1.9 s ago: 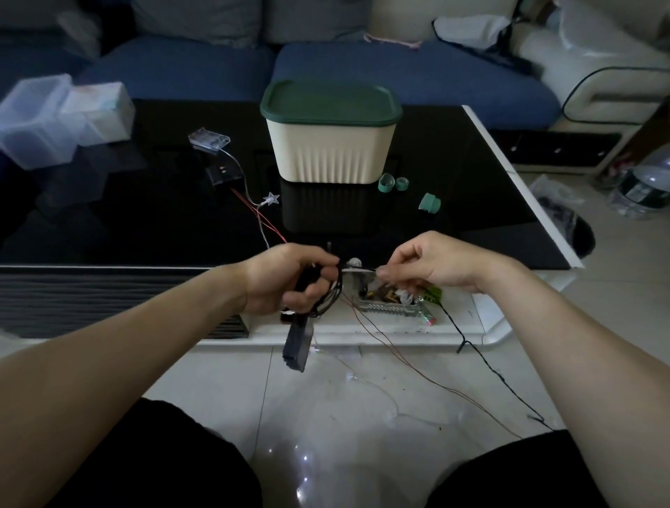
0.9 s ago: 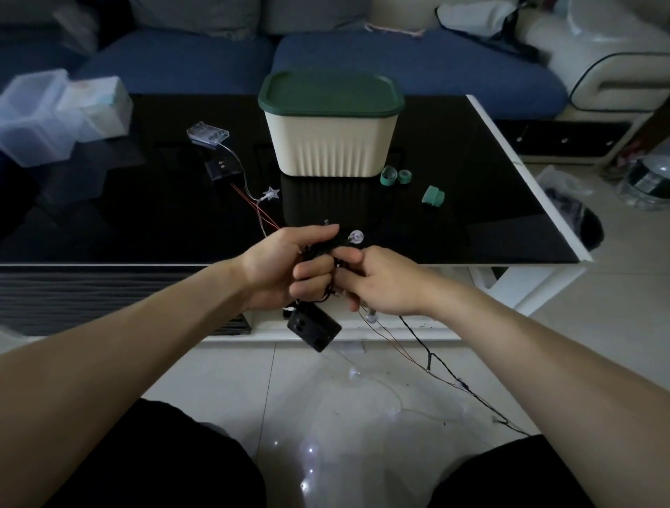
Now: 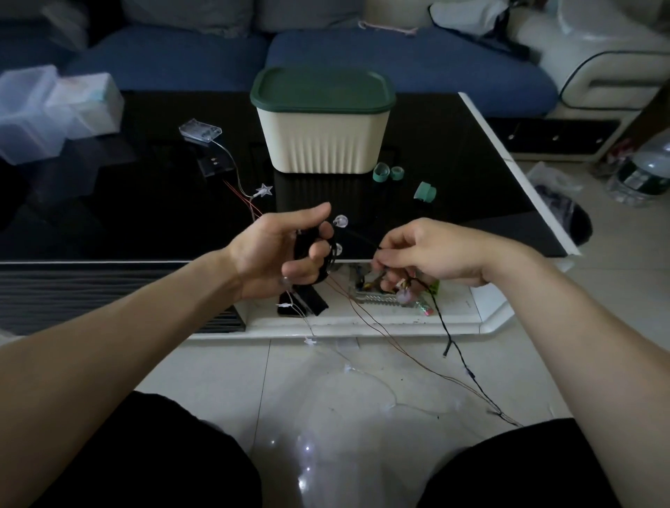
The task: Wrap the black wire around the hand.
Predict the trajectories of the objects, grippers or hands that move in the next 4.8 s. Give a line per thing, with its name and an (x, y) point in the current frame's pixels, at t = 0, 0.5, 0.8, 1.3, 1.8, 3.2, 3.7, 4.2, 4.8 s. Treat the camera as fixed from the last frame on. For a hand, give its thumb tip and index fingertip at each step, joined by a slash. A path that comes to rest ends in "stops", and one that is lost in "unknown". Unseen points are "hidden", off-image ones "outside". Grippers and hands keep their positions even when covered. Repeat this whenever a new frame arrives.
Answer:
black wire string lights with clear bulbs and battery box: (309, 251) (302, 260) (316, 271) (314, 275) (302, 258) (309, 291) (306, 268) (318, 263) (304, 239)
left hand: (331, 209)/(327, 234) (324, 216)/(339, 233) (338, 247)/(347, 254) (330, 257)/(341, 249) (312, 243)/(331, 227) (355, 283)/(347, 309) (341, 228)/(324, 251) (340, 222)/(351, 259) (319, 211)/(333, 216)
right hand: (374, 257)/(375, 273) (332, 298)/(349, 314) (319, 306)/(345, 323) (334, 299)/(345, 313) (368, 257)/(366, 266) (360, 278)/(368, 272) (361, 248)/(373, 251) (347, 266)/(337, 274) (333, 286)/(352, 292)

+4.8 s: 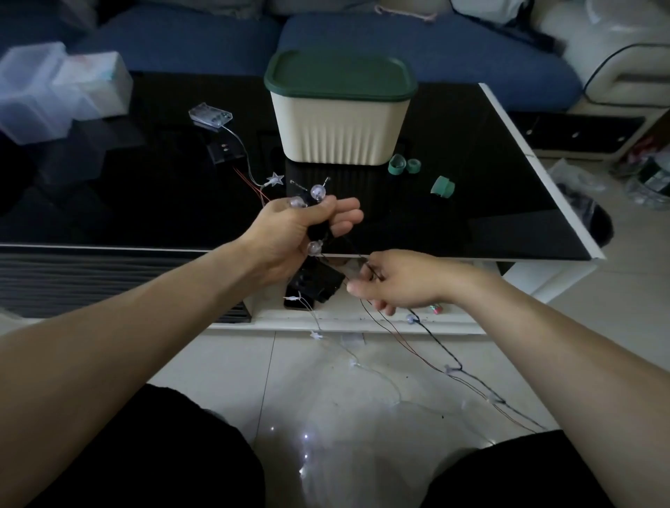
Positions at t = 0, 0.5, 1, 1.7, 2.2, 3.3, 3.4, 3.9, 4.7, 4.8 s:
black wire string lights with clear bulbs and battery box: (317, 233) (331, 258) (324, 253) (320, 270) (323, 271) (292, 219) (297, 224) (327, 270) stops
left hand: (335, 203)/(349, 209) (352, 230)/(361, 245) (360, 227)/(352, 235) (352, 246)/(369, 274) (350, 264)/(342, 282) (281, 180)/(287, 186) (296, 186)/(305, 194) (363, 234)/(373, 268) (358, 238)/(372, 270) (359, 240)/(373, 277)
right hand: (346, 282)/(364, 289) (337, 267)/(345, 289) (332, 268)/(335, 262) (331, 261)/(349, 257) (366, 276)/(378, 282) (347, 250)/(354, 264) (333, 271)/(342, 282) (340, 277)/(351, 266) (342, 258)/(356, 257) (339, 257)/(356, 255)

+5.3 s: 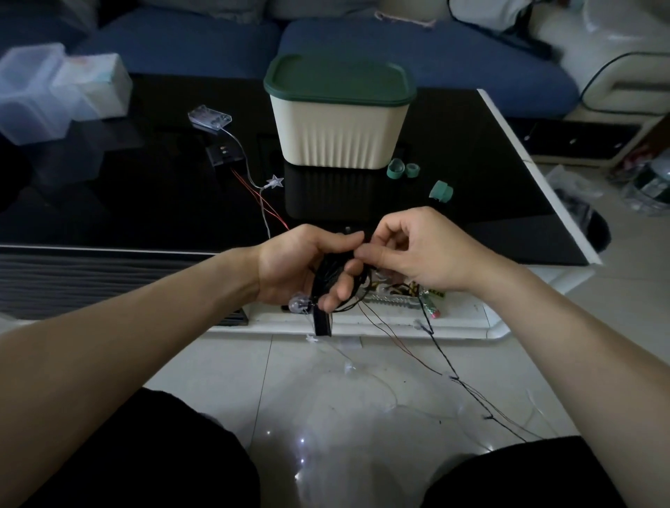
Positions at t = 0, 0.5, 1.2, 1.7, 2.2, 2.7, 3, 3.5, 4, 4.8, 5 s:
black wire string lights with clear bulbs and battery box: (331, 275) (327, 267) (303, 233) (315, 251) (330, 283) (325, 303) (325, 293) (309, 244) (303, 237) (335, 288) (331, 291)
left hand: (365, 240)/(351, 273) (354, 233)/(346, 255) (324, 200)/(318, 215) (335, 216)/(353, 238) (366, 246)/(372, 285) (385, 290)/(353, 316) (375, 266)/(335, 281) (332, 201)/(323, 223) (303, 189)/(311, 208) (376, 258)/(361, 291) (378, 273)/(358, 300)
right hand: (352, 254)/(369, 257) (353, 236)/(360, 252) (375, 243)/(391, 280) (344, 295)/(329, 300) (349, 281)/(354, 278) (369, 297)/(369, 275) (371, 286)/(377, 280) (389, 261)/(397, 277) (356, 286)/(367, 295) (347, 286)/(364, 277) (354, 282)/(362, 275)

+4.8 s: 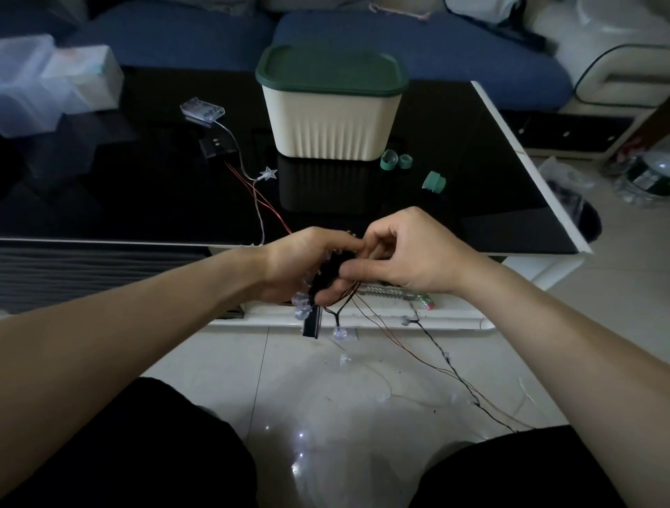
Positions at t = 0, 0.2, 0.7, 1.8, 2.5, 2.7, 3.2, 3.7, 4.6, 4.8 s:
black wire string lights with clear bulbs and battery box: (327, 275) (323, 278) (313, 272) (326, 279) (310, 272) (316, 264) (303, 269) (300, 247) (299, 255) (302, 246)
left hand: (367, 245)/(352, 277) (369, 260)/(349, 287) (348, 233)/(333, 251) (369, 237)/(372, 284) (352, 237)/(330, 254) (349, 221)/(334, 242) (345, 239)/(327, 264) (310, 197)/(314, 217) (317, 210)/(312, 225) (309, 200)/(311, 216)
right hand: (338, 273)/(355, 264) (346, 269)/(354, 262) (363, 250)/(376, 270) (334, 276)/(339, 290) (355, 260)/(365, 266) (347, 259)/(356, 281) (357, 243)/(381, 277) (350, 290)/(348, 310) (354, 260)/(351, 271) (327, 298)/(352, 310)

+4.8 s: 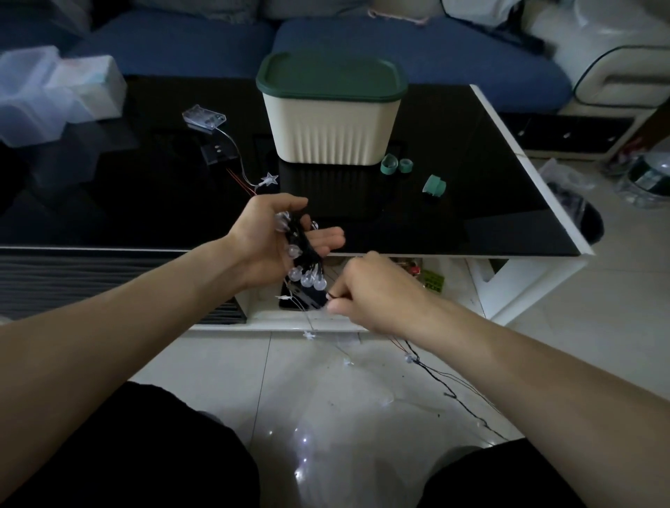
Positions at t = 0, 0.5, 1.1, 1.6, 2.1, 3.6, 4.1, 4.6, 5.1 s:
black wire string lights with clear bulbs and battery box: (304, 251) (319, 284) (315, 293) (322, 287) (299, 283) (319, 292) (325, 299) (325, 288) (334, 293)
left hand: (309, 205)/(312, 221) (356, 246)/(367, 279) (348, 221)/(359, 293) (360, 238)/(357, 278) (332, 247)/(316, 267) (362, 243)/(366, 282) (354, 245)/(380, 284) (367, 250)/(347, 289) (373, 217)/(371, 293)
right hand: (328, 302)/(354, 315) (335, 275)/(337, 272) (319, 282)/(337, 267) (321, 260)/(342, 261) (348, 274)/(354, 304) (329, 277)/(350, 279) (323, 288)/(356, 271) (366, 304)/(360, 258) (354, 285)/(348, 262)

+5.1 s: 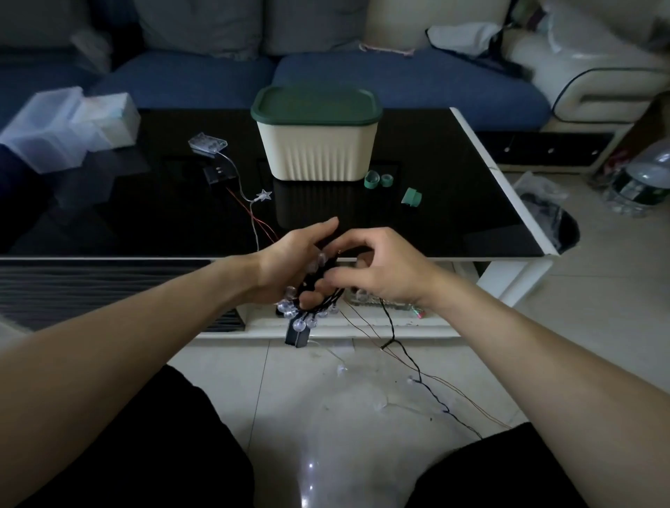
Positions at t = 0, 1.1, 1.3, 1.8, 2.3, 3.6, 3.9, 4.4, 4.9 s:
black wire string lights with clear bulbs and battery box: (311, 286) (336, 281) (324, 284) (304, 260) (293, 262) (314, 268) (301, 260) (312, 265) (298, 268)
left hand: (342, 220)/(344, 286) (359, 262)/(358, 267) (357, 262)/(344, 279) (331, 229)/(317, 253) (315, 230)/(304, 241) (345, 241)/(349, 263) (342, 243)/(319, 264) (339, 240)/(343, 255) (322, 235)/(323, 246)
right hand: (328, 278)/(323, 259) (346, 239)/(346, 238) (347, 240)/(348, 234) (343, 263)/(346, 257) (362, 227)/(373, 236) (325, 270)/(338, 248) (344, 263)/(361, 268) (350, 232)/(351, 240) (327, 238)/(338, 251)

